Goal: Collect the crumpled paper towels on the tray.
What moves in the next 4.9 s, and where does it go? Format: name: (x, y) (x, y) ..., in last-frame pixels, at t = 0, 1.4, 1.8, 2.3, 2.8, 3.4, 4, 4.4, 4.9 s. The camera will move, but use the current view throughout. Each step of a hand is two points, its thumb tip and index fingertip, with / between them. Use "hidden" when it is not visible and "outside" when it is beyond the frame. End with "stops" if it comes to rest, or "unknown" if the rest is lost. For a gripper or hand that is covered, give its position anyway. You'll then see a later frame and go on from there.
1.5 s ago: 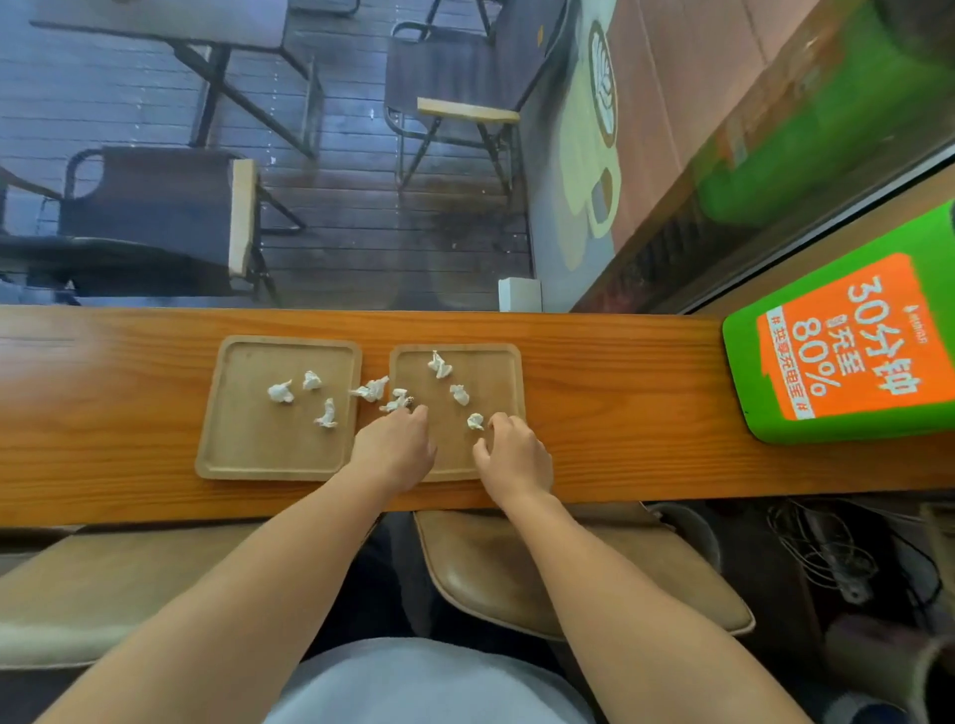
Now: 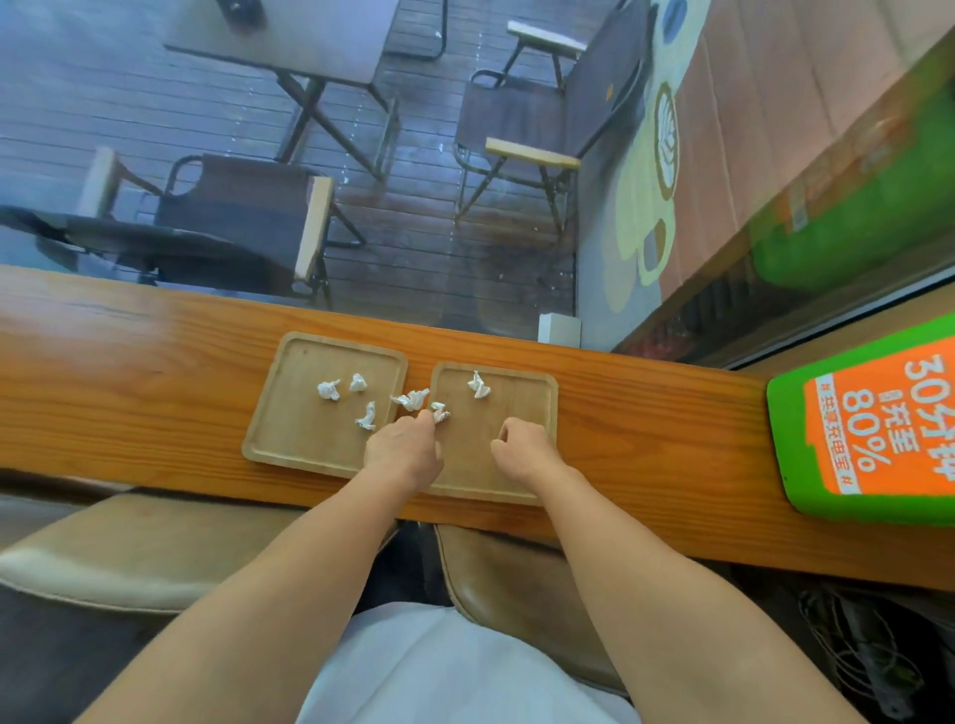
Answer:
left hand: (430, 436)/(427, 434) (424, 440)/(435, 427) (404, 457)/(411, 454) (383, 432)/(374, 442) (368, 400)/(357, 389) (371, 420)/(368, 401) (371, 425)/(353, 440) (344, 459)/(351, 458) (347, 438)/(334, 451)
right hand: (501, 439)/(499, 441) (480, 446)/(487, 441) (473, 445)/(467, 447) (420, 424)/(429, 427) (404, 398)/(410, 399) (405, 401)/(409, 402) (406, 414)/(415, 427) (407, 419)/(410, 434) (381, 418)/(381, 432)

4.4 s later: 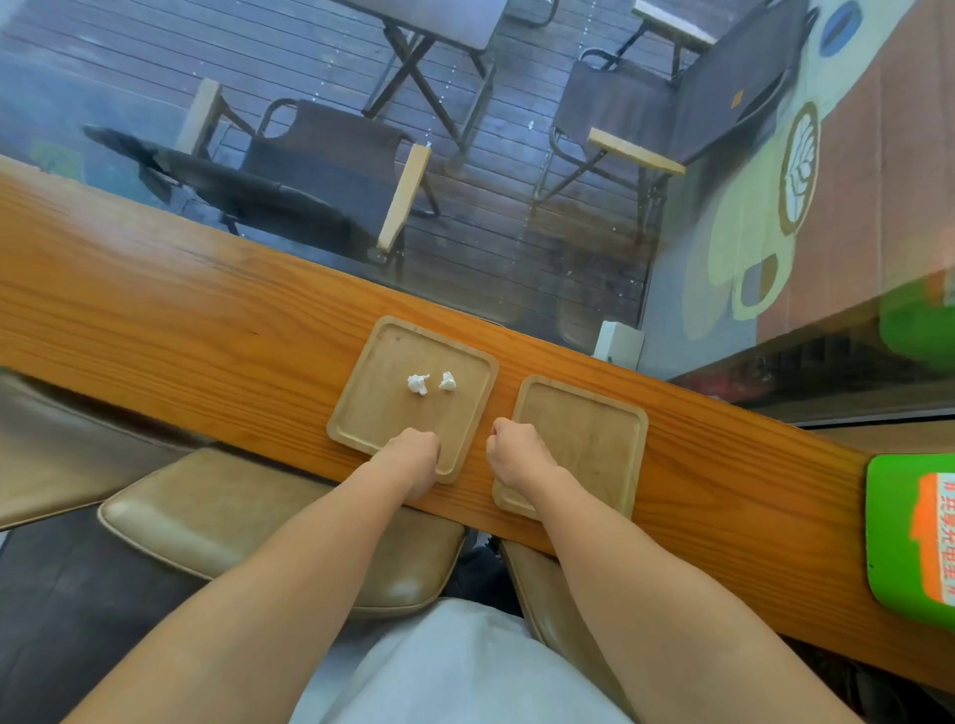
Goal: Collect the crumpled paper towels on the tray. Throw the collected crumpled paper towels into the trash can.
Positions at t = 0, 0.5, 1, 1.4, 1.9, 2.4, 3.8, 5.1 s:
left hand: (426, 459)/(430, 458) (435, 440)/(418, 450) (428, 394)/(410, 397) (421, 377)/(404, 371) (416, 383)/(410, 387) (430, 410)/(420, 417) outside outside
right hand: (496, 432)/(494, 446) (470, 426)/(471, 443) (455, 397)/(466, 403) (438, 382)/(444, 377) (444, 382)/(449, 382) (491, 411)/(493, 431) outside outside

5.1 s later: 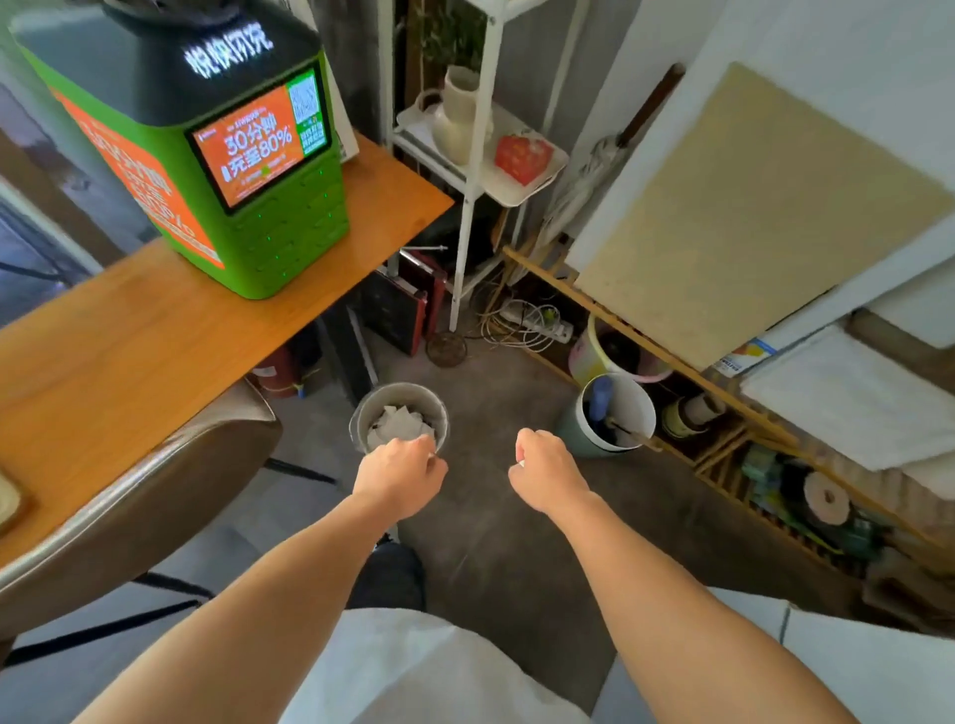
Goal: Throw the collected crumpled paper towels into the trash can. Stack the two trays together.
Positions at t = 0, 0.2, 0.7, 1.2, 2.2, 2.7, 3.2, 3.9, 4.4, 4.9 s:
square wooden tray: (6, 500) (6, 500) (6, 500) (6, 500) (6, 500) (6, 500) (6, 500) (6, 500) (6, 500) outside
left hand: (435, 455)/(424, 462) (419, 418)/(412, 425) (400, 433)/(398, 442) (394, 431)/(398, 434) (384, 373)/(374, 380) (259, 397)/(244, 405) outside outside outside outside
right hand: (524, 464)/(524, 462) (487, 423)/(488, 419) (435, 425)/(436, 426) (408, 423)/(410, 426) (406, 355)/(412, 358) (291, 364)/(303, 361) outside/(23, 604) outside outside outside/(2, 432)

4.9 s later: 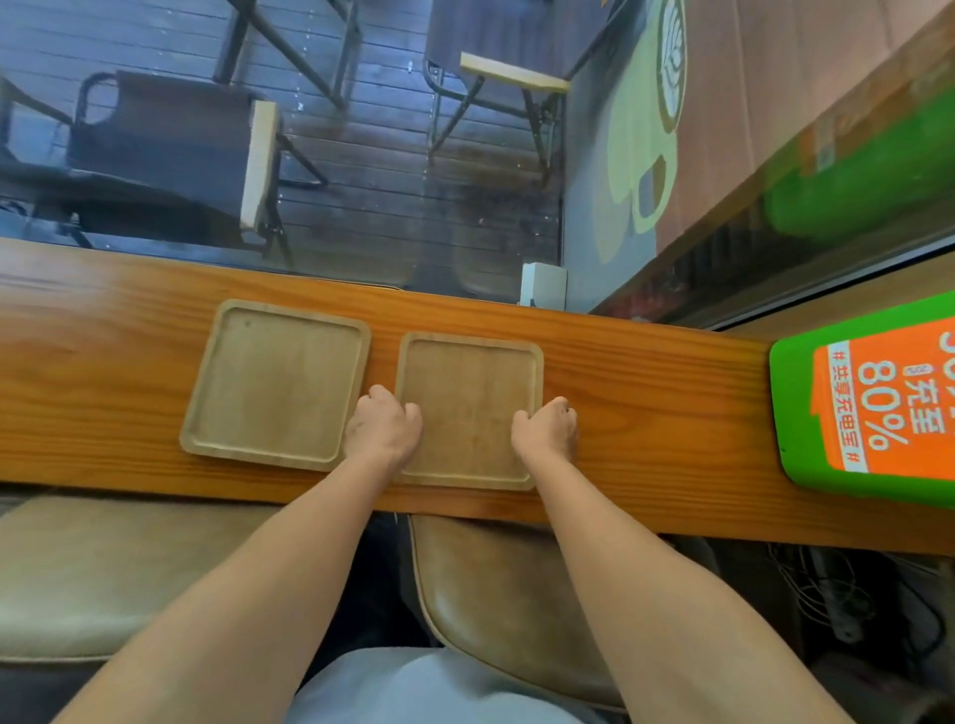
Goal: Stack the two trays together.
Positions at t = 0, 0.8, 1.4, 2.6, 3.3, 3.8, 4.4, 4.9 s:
square wooden tray: (467, 409) (455, 434) (378, 401) (289, 389) stops
left hand: (408, 400)/(387, 402) (395, 406)/(387, 429) (306, 376)/(286, 404) (221, 353)/(219, 377) (223, 353)/(217, 376) (223, 356)/(205, 382) (215, 361)/(206, 375) (218, 361)/(202, 388)
right hand: (527, 413)/(555, 403) (514, 403)/(516, 432) (440, 371)/(465, 391) (359, 379)/(372, 397) (360, 371)/(361, 395) (358, 375)/(369, 389) (355, 398)/(381, 392) (348, 391)/(375, 393)

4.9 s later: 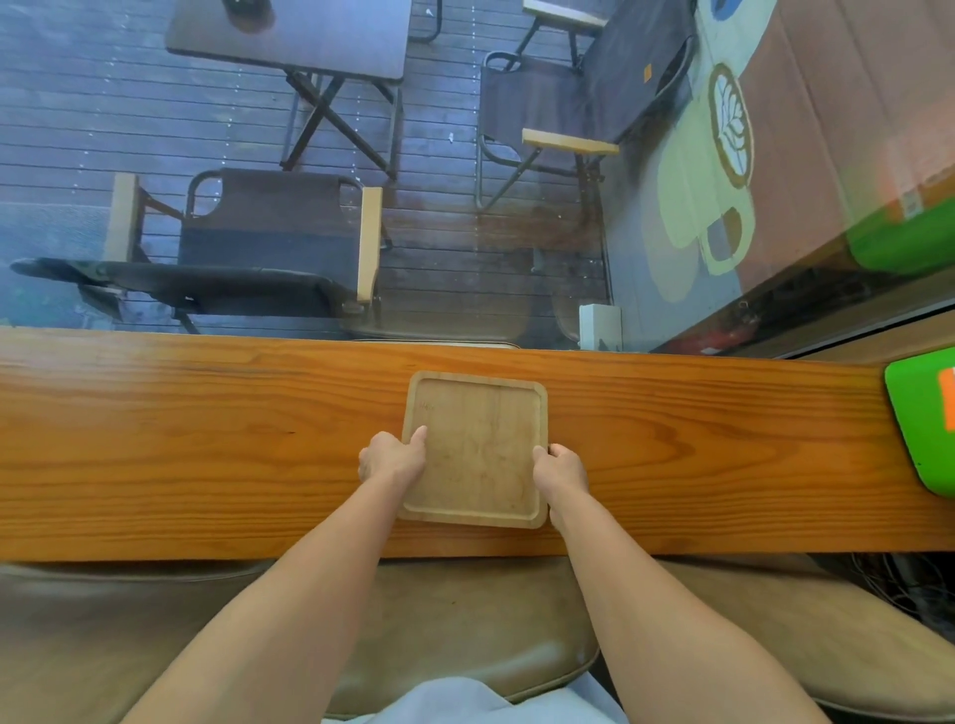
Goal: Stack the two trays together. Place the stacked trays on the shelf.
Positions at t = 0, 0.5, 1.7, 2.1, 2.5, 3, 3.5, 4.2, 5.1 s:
square wooden tray: (475, 448) (472, 458) outside outside outside outside outside outside outside
square wooden tray: (475, 454) (472, 459) (868, 715) outside outside outside outside outside outside
left hand: (419, 429)/(397, 454) (419, 440)/(411, 454) outside outside outside outside outside outside outside
right hand: (542, 446)/(552, 445) (530, 464)/(538, 465) outside outside outside outside outside outside outside

